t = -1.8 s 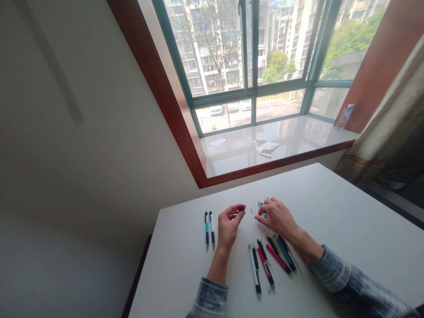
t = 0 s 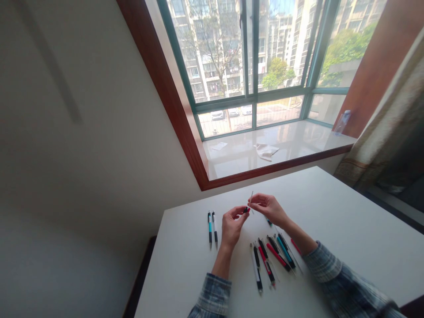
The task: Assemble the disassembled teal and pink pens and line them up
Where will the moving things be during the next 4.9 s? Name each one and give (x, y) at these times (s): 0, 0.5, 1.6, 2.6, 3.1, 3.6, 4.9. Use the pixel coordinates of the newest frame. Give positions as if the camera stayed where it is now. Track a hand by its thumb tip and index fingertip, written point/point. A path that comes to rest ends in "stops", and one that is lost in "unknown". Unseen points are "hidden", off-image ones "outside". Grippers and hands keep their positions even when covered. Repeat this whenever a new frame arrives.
thin ink refill: (251, 201) (235, 200) (241, 196) (251, 204) (251, 204) (251, 204) hidden
black pen grip with tip: (244, 210) (236, 205) (237, 206) (239, 213) (240, 212) (240, 211) (245, 210)
small pen spring: (253, 211) (255, 210) (255, 202) (257, 197) (255, 199) (254, 199) hidden
left hand: (250, 212)/(249, 207) (241, 208)/(239, 205) (244, 208)/(241, 203) (246, 211)/(247, 208) (246, 210)/(247, 208) (246, 210)/(247, 207) (251, 212)/(250, 207)
right hand: (249, 204)/(248, 203) (255, 206)/(256, 209) (256, 201)/(255, 202) (259, 196)/(260, 191) (256, 199)/(257, 195) (256, 200)/(255, 196) (251, 207)/(250, 201)

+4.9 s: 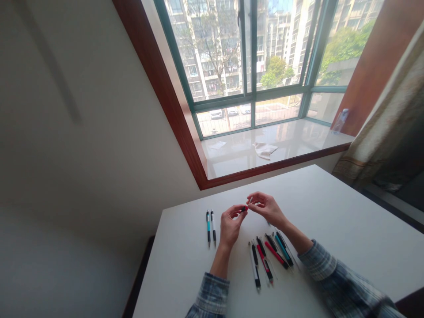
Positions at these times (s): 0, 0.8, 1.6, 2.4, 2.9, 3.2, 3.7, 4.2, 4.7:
black pen grip with tip: (242, 209) (257, 190) (264, 186) (256, 192) (249, 201) (250, 201) (249, 201) stops
right hand: (248, 205)/(247, 200) (264, 189)/(263, 187) (262, 189)/(260, 184) (256, 195)/(252, 189) (250, 204)/(247, 199) (249, 205)/(249, 204) (253, 199)/(249, 191) (252, 198)/(257, 205) (251, 200)/(252, 202)

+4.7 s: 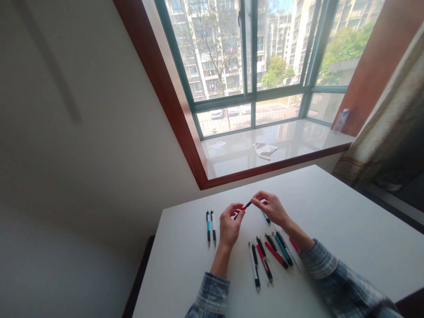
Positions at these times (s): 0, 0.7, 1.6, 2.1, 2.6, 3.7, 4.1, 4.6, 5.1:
black pen grip with tip: (248, 204) (248, 202) (250, 205) (250, 206) (253, 203) (253, 212) (251, 209) stops
left hand: (245, 209)/(245, 206) (245, 209)/(245, 206) (245, 210)/(246, 206) (245, 210)/(245, 206) (246, 211)/(246, 207) (248, 217)/(255, 209) (245, 215)/(252, 207) (245, 214)/(250, 204) (245, 213)/(247, 205)
right hand: (251, 199)/(252, 201) (251, 201)/(249, 197) (253, 200)/(251, 194) (253, 200)/(258, 210) (252, 206)/(251, 201) (251, 206)/(260, 217) (254, 206)/(253, 207) (254, 204)/(256, 208) (255, 205)/(254, 204)

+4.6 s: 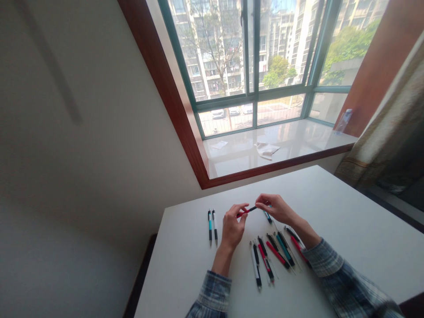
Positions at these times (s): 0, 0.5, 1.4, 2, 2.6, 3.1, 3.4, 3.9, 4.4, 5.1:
pink pen barrel: (243, 212) (243, 212) (243, 211) (243, 210) (254, 204) (255, 202) (251, 198) (231, 211) (231, 212) (221, 220)
black pen grip with tip: (252, 208) (252, 207) (252, 205) (251, 207) (260, 194) (264, 192) (263, 192) (242, 217) (238, 219) hidden
left hand: (247, 213)/(252, 204) (247, 212)/(249, 204) (247, 211)/(249, 209) (248, 211)/(250, 209) (250, 209)/(249, 201) (250, 210)/(250, 206) (239, 204)/(245, 200) (216, 201)/(222, 204) (195, 205)/(202, 203) (196, 206)/(203, 204)
right hand: (256, 204)/(257, 207) (256, 204)/(255, 204) (255, 206)/(254, 202) (254, 204)/(256, 207) (262, 191)/(260, 192) (266, 189)/(264, 190) (265, 189)/(264, 193) (245, 223)/(242, 218) (241, 224)/(240, 224) (228, 233)/(224, 229)

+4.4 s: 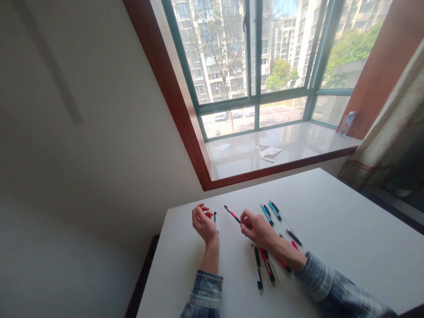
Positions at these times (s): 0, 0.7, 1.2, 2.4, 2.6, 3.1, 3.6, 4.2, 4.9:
pink pen barrel: (233, 214) (223, 222) stops
black pen grip with tip: (239, 221) hidden hidden hidden hidden hidden hidden (223, 231) (223, 231)
black pen grip: (275, 208) (275, 208) (275, 208) (275, 208) (275, 208) (275, 208) (274, 205) (254, 208) (249, 211)
left hand: (198, 207)/(204, 205) (198, 207)/(206, 205) (198, 208)/(205, 206) (206, 204)/(214, 205) (209, 204)/(218, 206) (212, 202)/(220, 204) (213, 203)/(220, 205) (255, 211)/(253, 208) (251, 212)/(251, 210)
right hand: (243, 226)/(242, 226) (229, 235)/(226, 231) (224, 238)/(221, 233) (267, 206)/(258, 196) (273, 211)/(263, 196) (273, 213)/(260, 199) (272, 214)/(260, 201) (256, 216)/(248, 200) (262, 200)/(260, 201)

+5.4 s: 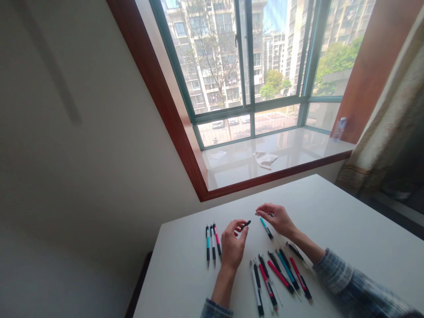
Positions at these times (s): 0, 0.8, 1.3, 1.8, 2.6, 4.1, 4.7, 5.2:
silver pen tip cone: (256, 214) (254, 219) (254, 220) (254, 220) (254, 222) (253, 233) (252, 232) (246, 232)
left hand: (248, 226)/(248, 223) (249, 225)/(250, 224) (248, 226)/(249, 224) (249, 226)/(250, 224) (249, 226)/(250, 225) (249, 225)/(244, 216) stops
right hand: (258, 212)/(256, 213) (256, 217)/(253, 218) (256, 218)/(253, 218) (256, 218)/(253, 218) (256, 221)/(256, 222) (259, 219)/(261, 222) (254, 242)/(256, 242) (271, 240)/(257, 219)

